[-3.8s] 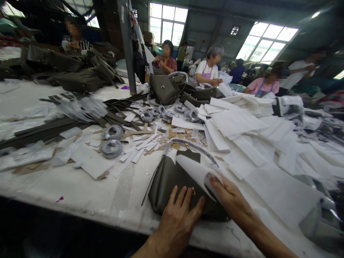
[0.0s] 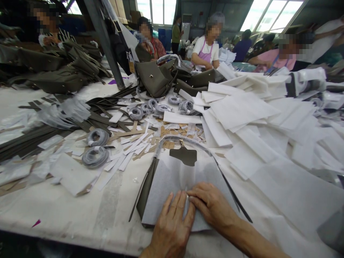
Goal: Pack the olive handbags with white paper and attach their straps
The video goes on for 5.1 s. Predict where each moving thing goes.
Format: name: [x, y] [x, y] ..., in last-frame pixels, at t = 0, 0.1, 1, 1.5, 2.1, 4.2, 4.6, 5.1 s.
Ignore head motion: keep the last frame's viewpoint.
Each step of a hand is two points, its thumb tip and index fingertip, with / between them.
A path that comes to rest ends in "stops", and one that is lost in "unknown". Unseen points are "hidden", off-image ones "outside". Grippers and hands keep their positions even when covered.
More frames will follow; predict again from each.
white paper sheet: [296, 193] [296, 193] [296, 193] [296, 193] [296, 193] [293, 186] [281, 172] [268, 147]
left hand: [187, 220]/[194, 203] [185, 219]/[194, 203] [188, 226]/[196, 209] [191, 231]/[191, 219] [185, 203]/[192, 199] unknown
right hand: [191, 197]/[185, 198] [190, 196]/[186, 199] [191, 193]/[189, 198] [186, 203]/[182, 202] [191, 196]/[182, 196] [254, 175]/[256, 162] [260, 163]/[255, 156] [283, 138]/[276, 137]

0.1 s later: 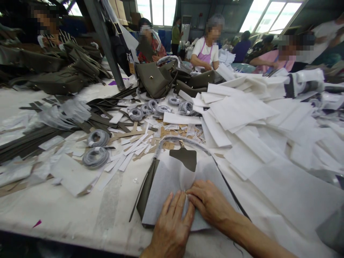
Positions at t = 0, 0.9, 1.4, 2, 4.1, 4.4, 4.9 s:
white paper sheet: [296, 195] [296, 195] [296, 195] [296, 195] [293, 187] [281, 173] [267, 148]
left hand: [185, 219]/[194, 203] [188, 226]/[196, 209] [191, 231]/[191, 220] [185, 203]/[192, 199] unknown
right hand: [190, 196]/[186, 200] [191, 194]/[189, 198] [186, 203]/[183, 203] [191, 197]/[182, 197] [254, 176]/[256, 163] [259, 163]/[255, 157] [282, 139]/[275, 138]

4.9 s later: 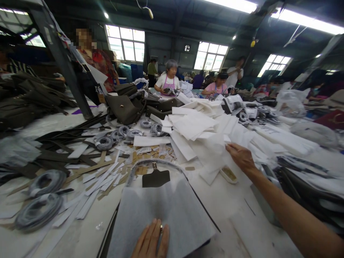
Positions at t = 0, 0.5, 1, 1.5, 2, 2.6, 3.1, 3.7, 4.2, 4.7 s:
white paper sheet: hidden [162, 221] [158, 220] [158, 222] [159, 219] [160, 223] [162, 221] [162, 223] [161, 224] [160, 231]
white paper sheet: [218, 154] [217, 164] [223, 173] stops
right hand: [225, 145]/[222, 145] [205, 161]/[203, 160] [157, 219]/[152, 218] [155, 235]/[145, 223] [163, 205]/[155, 200] [151, 190]/[148, 192] [158, 189]/[157, 192] [158, 185]/[162, 190] [164, 177]/[166, 167] [163, 183]/[164, 195]

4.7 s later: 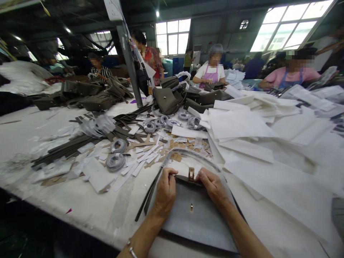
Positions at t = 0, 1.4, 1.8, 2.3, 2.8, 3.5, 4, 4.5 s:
left hand: [171, 176]/[176, 174] [184, 213]/[199, 209] [183, 219]/[196, 206] [185, 221]/[199, 207] [185, 217]/[199, 208] [184, 216]/[198, 210] [189, 218]/[198, 216] [186, 222]/[198, 220]
right hand: [199, 172]/[198, 184] [190, 176]/[197, 187] [191, 177]/[197, 186] [191, 176]/[197, 186] [194, 175]/[199, 186] [194, 196]/[188, 188] [197, 196]/[192, 192] [192, 212]/[188, 211]

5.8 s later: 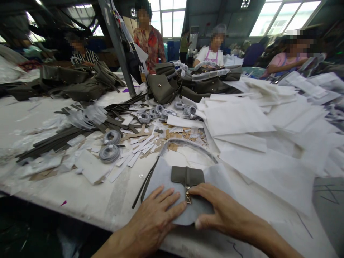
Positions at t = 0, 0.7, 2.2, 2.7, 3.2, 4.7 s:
folded white foam strip: [242, 142] [242, 142] [242, 142] [236, 140] [235, 133] [176, 198]
left hand: [174, 217]/[187, 203] [162, 205]/[178, 200] unknown
right hand: [195, 225]/[189, 196] [222, 215]/[198, 204] [239, 171]/[235, 162] [245, 147]/[239, 138] [250, 139]/[246, 138] [196, 212]/[187, 194]

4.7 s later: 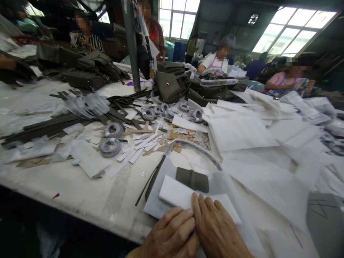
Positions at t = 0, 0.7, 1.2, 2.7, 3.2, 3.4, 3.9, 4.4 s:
olive handbag: [189, 196] [189, 196] [189, 196] [189, 196] [190, 191] [191, 193] [186, 189] [182, 186]
folded white foam strip: [198, 201] [193, 203] [194, 203] [200, 210] [202, 206] [205, 209] [200, 201] [199, 203]
left hand: [189, 243]/[199, 235] [198, 236]/[196, 202] [203, 230]/[204, 205] [204, 232]/[208, 211] [200, 220]/[209, 209] [199, 219]/[211, 208] [200, 214]/[207, 203] [196, 215]/[209, 209]
right hand: [201, 217]/[192, 197] [202, 227]/[201, 201] [201, 228]/[201, 203] [221, 238]/[211, 214] [261, 251]/[241, 234] [250, 255]/[222, 242] [234, 213]/[220, 204] outside

